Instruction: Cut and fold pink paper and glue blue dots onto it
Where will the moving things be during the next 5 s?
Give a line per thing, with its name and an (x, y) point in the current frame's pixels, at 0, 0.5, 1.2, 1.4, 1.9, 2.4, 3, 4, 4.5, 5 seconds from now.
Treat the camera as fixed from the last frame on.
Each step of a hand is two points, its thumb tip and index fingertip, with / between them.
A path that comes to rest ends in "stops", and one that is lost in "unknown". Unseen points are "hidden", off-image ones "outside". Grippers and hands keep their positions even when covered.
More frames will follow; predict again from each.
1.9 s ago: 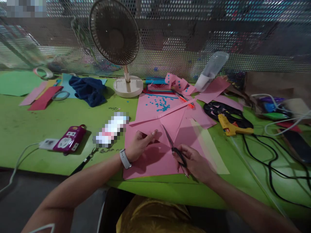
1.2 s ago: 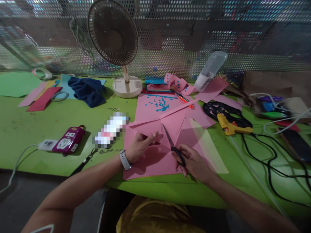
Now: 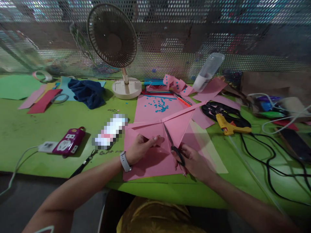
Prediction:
black-handled scissors: (173, 146) (173, 145) (173, 146) (172, 147) (190, 130) (192, 132) (195, 133) stops
folded pink paper sheet: (163, 131) (163, 131) (163, 131) (160, 133) (151, 125) (158, 129) (162, 145) (162, 147) stops
left hand: (162, 136)/(153, 150) (163, 137)/(153, 151) (157, 137)/(150, 147) (153, 134)/(152, 134) (142, 118)/(144, 126) (145, 122)/(147, 124) (144, 120)/(139, 134) (155, 139)/(154, 138) (152, 139)/(153, 139) (154, 141)/(157, 140)
right hand: (171, 154)/(174, 155) (171, 155)/(174, 154) (170, 154)/(175, 156) (168, 156)/(175, 157) (187, 137)/(194, 139) (198, 137)/(202, 139) (177, 146)/(169, 144) (167, 143)/(167, 144) (166, 144)/(166, 143) (167, 143)/(165, 142)

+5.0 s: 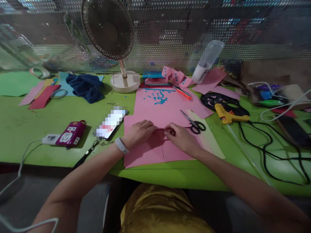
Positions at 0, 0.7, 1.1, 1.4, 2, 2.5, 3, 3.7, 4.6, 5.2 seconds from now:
left hand: (154, 131)/(156, 131) (170, 155)/(158, 147) (170, 156)/(158, 146) (169, 153)/(157, 146) (166, 151)/(157, 145) (167, 152)/(159, 144) (160, 148)/(157, 147) (161, 149)/(158, 147) (161, 154)/(161, 142) (162, 156)/(162, 140)
right hand: (166, 133)/(165, 132) (167, 134)/(165, 133) (167, 135)/(165, 134) (166, 134)/(163, 133) (167, 134)/(165, 133) (167, 134)/(165, 134) (167, 134)/(164, 133) (167, 134)/(163, 132) (161, 152)/(159, 134) (172, 159)/(170, 136)

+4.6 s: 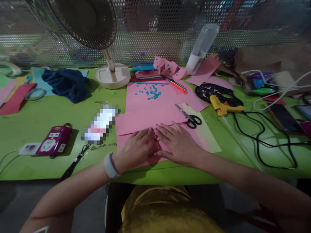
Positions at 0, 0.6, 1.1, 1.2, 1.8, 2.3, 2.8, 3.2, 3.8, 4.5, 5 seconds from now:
left hand: (157, 153)/(156, 140) (158, 155)/(158, 138) (159, 154)/(157, 141) (158, 153)/(157, 141) (161, 140)/(150, 150) (161, 142)/(150, 150) (162, 141)/(150, 151) (163, 142)/(150, 150) (147, 134)/(152, 123) (144, 138)/(152, 129) (143, 135)/(150, 126)
right hand: (156, 152)/(153, 132) (169, 158)/(165, 133) (158, 140)/(171, 142) (159, 141)/(172, 142) (158, 142)/(171, 142) (159, 142)/(170, 142) (170, 140)/(178, 140) (162, 143)/(174, 142) (165, 140)/(176, 140) (160, 144)/(161, 140) (152, 138)/(157, 141)

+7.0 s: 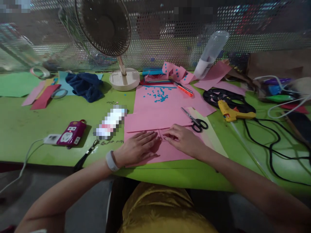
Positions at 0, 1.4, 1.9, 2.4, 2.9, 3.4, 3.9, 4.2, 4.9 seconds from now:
left hand: (155, 156)/(161, 140) (154, 158)/(161, 138) (154, 162)/(161, 139) (154, 160)/(162, 140) (154, 160)/(161, 140) (153, 161)/(162, 140) (146, 162)/(156, 143) (145, 162)/(154, 144) (145, 161)/(153, 144)
right hand: (166, 137)/(162, 135) (167, 141)/(166, 138) (166, 142)/(164, 136) (167, 141)/(165, 137) (167, 142)/(163, 138) (166, 146)/(163, 143) (166, 146)/(164, 145) (157, 142)/(165, 145) (162, 142)/(169, 145)

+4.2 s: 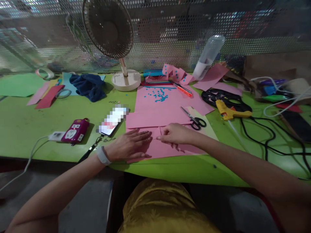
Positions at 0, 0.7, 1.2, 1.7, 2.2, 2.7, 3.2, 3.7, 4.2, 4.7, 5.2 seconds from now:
left hand: (146, 158)/(155, 140) (146, 157)/(154, 141) (157, 138)/(146, 145) (151, 142)/(137, 149) (156, 130)/(152, 122) (156, 131)/(151, 127) (155, 131)/(152, 127) (156, 125)/(151, 125) (156, 120)/(153, 120) (151, 129)/(155, 127) (149, 128)/(153, 127)
right hand: (158, 139)/(165, 142) (163, 139)/(169, 142) (158, 141)/(169, 142) (157, 141)/(169, 143) (164, 130)/(161, 129) (166, 125)/(165, 125) (169, 125)/(168, 125) (166, 129)/(167, 126) (168, 127)/(170, 127) (169, 128)/(170, 129) (167, 127)/(167, 128)

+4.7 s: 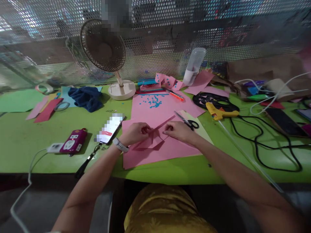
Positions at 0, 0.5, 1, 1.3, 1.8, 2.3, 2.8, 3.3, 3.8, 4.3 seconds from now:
left hand: (147, 134)/(151, 132) (146, 133)/(149, 132) (152, 143)/(148, 141) (148, 143)/(149, 142) (148, 143)/(149, 143) (152, 143)/(149, 137) (149, 147)/(154, 145) (148, 147)/(153, 144) (152, 154)/(158, 143) (154, 158)/(157, 145)
right hand: (164, 132)/(166, 132) (162, 131)/(162, 132) (159, 136)/(158, 136) (159, 138)/(158, 139) (153, 139)/(156, 142) (154, 139)/(157, 142) (155, 141)/(157, 143) (156, 136)/(152, 135) (158, 134)/(154, 135) (158, 137)/(155, 136)

